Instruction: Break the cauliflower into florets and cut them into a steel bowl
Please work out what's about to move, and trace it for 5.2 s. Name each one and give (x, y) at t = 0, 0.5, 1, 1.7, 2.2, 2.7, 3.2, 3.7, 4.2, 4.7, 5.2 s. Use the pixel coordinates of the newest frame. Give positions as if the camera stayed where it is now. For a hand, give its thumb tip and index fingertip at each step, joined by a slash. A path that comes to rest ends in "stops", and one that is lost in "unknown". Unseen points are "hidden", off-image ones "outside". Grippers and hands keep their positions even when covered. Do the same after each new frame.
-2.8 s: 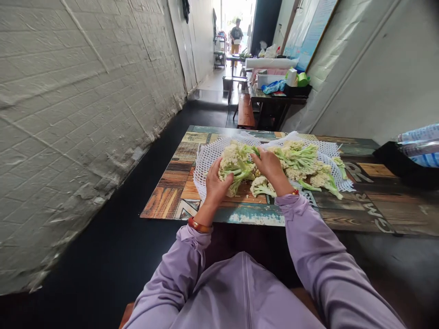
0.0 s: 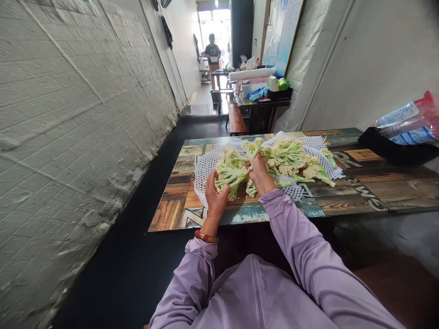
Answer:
large cauliflower head section: (231, 171) (231, 169) (235, 172) (230, 177) (229, 178) (231, 178) (229, 179) (233, 177) (233, 178) (230, 176) (229, 178)
long-stemmed cauliflower branch: (252, 151) (250, 142) (249, 121) (255, 163) (249, 160) stops
small cauliflower floret: hidden hidden hidden hidden hidden hidden hidden hidden (249, 168) (261, 153) hidden
left hand: (225, 184)/(216, 169) (237, 183)/(228, 168) (248, 184)/(251, 178) (225, 180)/(223, 170) (222, 177)/(220, 169) (220, 177)/(222, 169) (220, 179)/(222, 170) (224, 177)/(226, 169) stops
right hand: (253, 145)/(244, 151) (253, 139)/(246, 149) (262, 115)/(247, 124) (256, 163)/(254, 155) (258, 184)/(253, 175) (248, 171)/(246, 164) (239, 176)/(233, 170) (238, 164)/(236, 165) (248, 160)/(239, 158) (258, 153)/(258, 148) (231, 166)/(225, 165)

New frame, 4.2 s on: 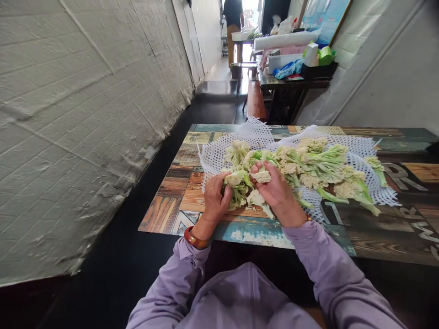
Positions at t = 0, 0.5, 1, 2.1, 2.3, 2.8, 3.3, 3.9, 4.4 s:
large cauliflower head section: (237, 187) (234, 183) (232, 187) (233, 189) (234, 187) (225, 193) (230, 179) (230, 145) (244, 147)
small cauliflower floret: (261, 176) (280, 157) hidden hidden hidden hidden hidden hidden hidden
left hand: (228, 185)/(231, 175) (226, 183)/(228, 172) (226, 184)/(229, 172) (225, 185)/(228, 174) (225, 186)/(227, 173) (230, 202)/(234, 192) (234, 227)/(243, 215) (226, 161)/(226, 160) (239, 163)/(239, 155)
right hand: (260, 167)/(249, 161) (276, 157)/(277, 150) (236, 174)/(229, 170) (247, 180)/(248, 186) (241, 170)/(239, 165) (249, 201)/(238, 201) (244, 199)/(247, 188) (235, 163)/(232, 153) (232, 162)/(242, 148)

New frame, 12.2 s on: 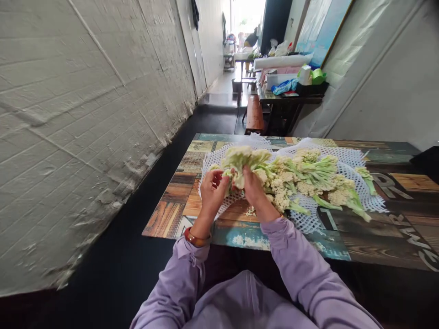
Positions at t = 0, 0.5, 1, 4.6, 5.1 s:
large cauliflower head section: (239, 164) (237, 164) (233, 165) (222, 169) (203, 172)
left hand: (227, 178)/(223, 175) (235, 169)/(228, 184) (231, 174)/(225, 187) (226, 176)/(223, 172) (221, 167)/(224, 171)

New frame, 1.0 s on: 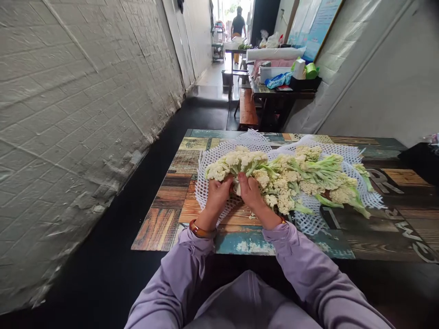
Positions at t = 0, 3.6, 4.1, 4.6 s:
large cauliflower head section: (235, 165) (223, 170) (203, 176) (203, 175)
left hand: (234, 176)/(228, 191) (228, 178)/(224, 174) (224, 169)/(226, 173) (222, 168)/(215, 163)
right hand: (237, 175)/(236, 182) (228, 180)/(229, 176) (238, 172)/(227, 178) (228, 176)/(231, 174)

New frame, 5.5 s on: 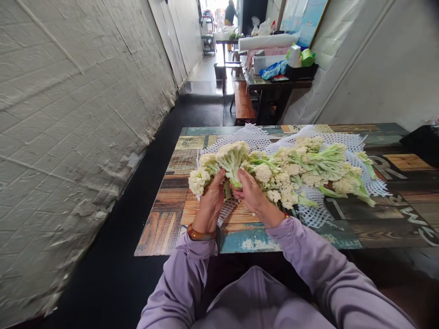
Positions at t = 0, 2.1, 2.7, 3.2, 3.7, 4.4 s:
large cauliflower head section: (204, 175) (229, 175) (236, 174) (235, 184) stops
fan-shaped cauliflower piece: (233, 160) (245, 148) (242, 146) (234, 147) (235, 153) (221, 162)
left hand: (225, 170)/(216, 161) (216, 178)/(216, 167) (225, 178)/(222, 157) (219, 177)/(222, 162) (222, 167)/(216, 163) (218, 170)/(214, 156)
right hand: (237, 169)/(232, 177) (254, 160)/(247, 162) (251, 159)/(249, 167) (246, 160)/(243, 161) (245, 170)/(245, 162) (232, 177)/(231, 167)

